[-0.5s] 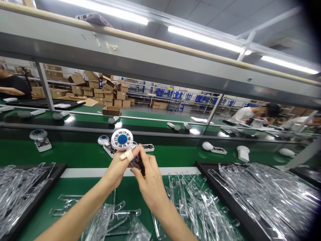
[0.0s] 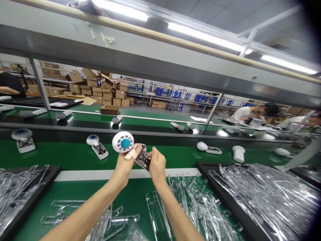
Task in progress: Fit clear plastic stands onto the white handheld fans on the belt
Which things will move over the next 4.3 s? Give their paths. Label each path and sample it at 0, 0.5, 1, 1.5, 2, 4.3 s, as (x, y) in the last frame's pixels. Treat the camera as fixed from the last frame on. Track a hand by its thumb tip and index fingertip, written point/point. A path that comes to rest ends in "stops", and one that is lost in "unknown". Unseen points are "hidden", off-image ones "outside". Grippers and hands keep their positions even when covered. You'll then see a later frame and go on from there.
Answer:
white handheld fan: (131, 149) (107, 147) (78, 145) stops
white handheld fan: (136, 146) (124, 145) (126, 142) (133, 158) (134, 154) (114, 146)
white handheld fan: (209, 148) (209, 148) (209, 148) (209, 148) (209, 148) (166, 141)
clear plastic stand: (143, 159) (113, 154) (81, 149) stops
clear plastic stand: (157, 213) (157, 213) (157, 209) (163, 197) (137, 167) (114, 148)
left hand: (143, 145)/(142, 145) (122, 141)/(116, 145) (132, 136)/(123, 125) (135, 138)/(130, 135) (140, 139)/(133, 135) (167, 136)/(158, 130)

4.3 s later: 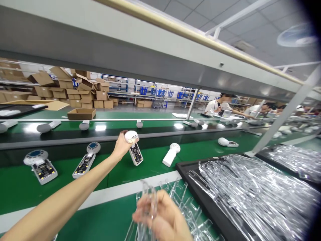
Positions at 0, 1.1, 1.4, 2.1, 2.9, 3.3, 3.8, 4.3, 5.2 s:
white handheld fan: (134, 147) hidden hidden (70, 162) outside stops
white handheld fan: (172, 154) (172, 154) (172, 154) (172, 154) (119, 156) hidden hidden hidden (69, 178)
clear plastic stand: (147, 211) hidden hidden (73, 169) outside stops
clear plastic stand: hidden outside outside (126, 226) (126, 207) (114, 231) hidden hidden (87, 186)
left hand: (139, 140)/(130, 133) (115, 164)/(122, 161) (118, 172)/(116, 162) (90, 146)/(78, 147) (137, 148)/(133, 138) (110, 137)/(110, 136) (105, 152)/(110, 148) (115, 162)/(123, 159) (115, 149)/(114, 151)
right hand: (148, 208)/(144, 204) (118, 187)/(122, 160) (139, 157)/(129, 174) (124, 229)/(135, 202) (125, 230)/(131, 202) (131, 233)/(137, 200) (111, 199)/(120, 165) (118, 205)/(123, 171) (128, 173)/(129, 179)

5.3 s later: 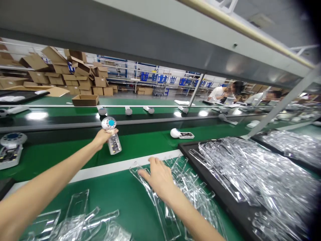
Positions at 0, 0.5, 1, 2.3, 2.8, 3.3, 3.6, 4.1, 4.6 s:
white handheld fan: (112, 135) (7, 156) stops
white handheld fan: (182, 134) (182, 134) (182, 134) (182, 134) (182, 134) (144, 137) (145, 142) (128, 150) (119, 145)
clear plastic stand: (114, 143) (3, 175) stops
clear plastic stand: (168, 218) (163, 218) (163, 200) outside (181, 167) (171, 164) (150, 151) (136, 160) (132, 156)
left hand: (120, 131)/(116, 133) (114, 120)/(117, 121) (148, 130)/(152, 137) (149, 152)/(136, 123) (135, 132)/(128, 133) (139, 128)/(134, 130) (142, 125)/(137, 125) (135, 125)/(130, 126) (128, 116)/(125, 116)
right hand: (142, 168)/(146, 163) (148, 181)/(146, 168) (154, 154)/(156, 158) (152, 174)/(139, 168) (170, 143)/(163, 144) (160, 157)/(157, 146) (148, 147)/(150, 134) (139, 158)/(142, 140) (139, 158)/(147, 136)

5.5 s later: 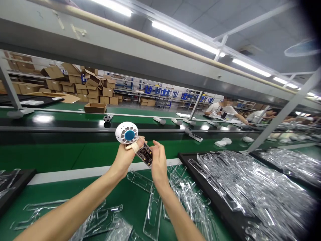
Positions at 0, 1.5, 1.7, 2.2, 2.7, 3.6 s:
white handheld fan: (134, 142) (89, 151) stops
clear plastic stand: (145, 153) (92, 156) stops
clear plastic stand: (139, 181) (132, 174) (132, 179) stops
clear plastic bag: (118, 229) (118, 229) (118, 229) outside (120, 236) (133, 195)
left hand: (146, 138)/(144, 138) (91, 214)/(91, 207) (96, 205)/(98, 204) (106, 186)/(108, 187) (97, 189)/(96, 193) (67, 223)/(60, 224)
right hand: (155, 146)/(150, 142) (134, 172)/(135, 167) (130, 190)/(132, 193) (129, 210)/(128, 215) (149, 192)/(150, 200) (165, 168)/(167, 168)

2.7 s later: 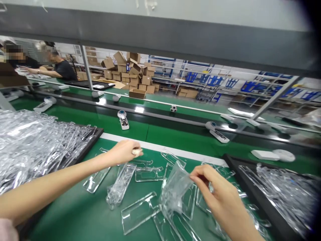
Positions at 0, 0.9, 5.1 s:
clear plastic stand: (149, 174) (149, 174) (137, 162)
clear plastic bag: (176, 189) (193, 164) (170, 185)
left hand: (142, 155)/(141, 158) (122, 169)/(117, 168) (123, 125)/(122, 120)
right hand: (194, 174)/(193, 181) (223, 157)/(225, 158) (137, 152)/(139, 149)

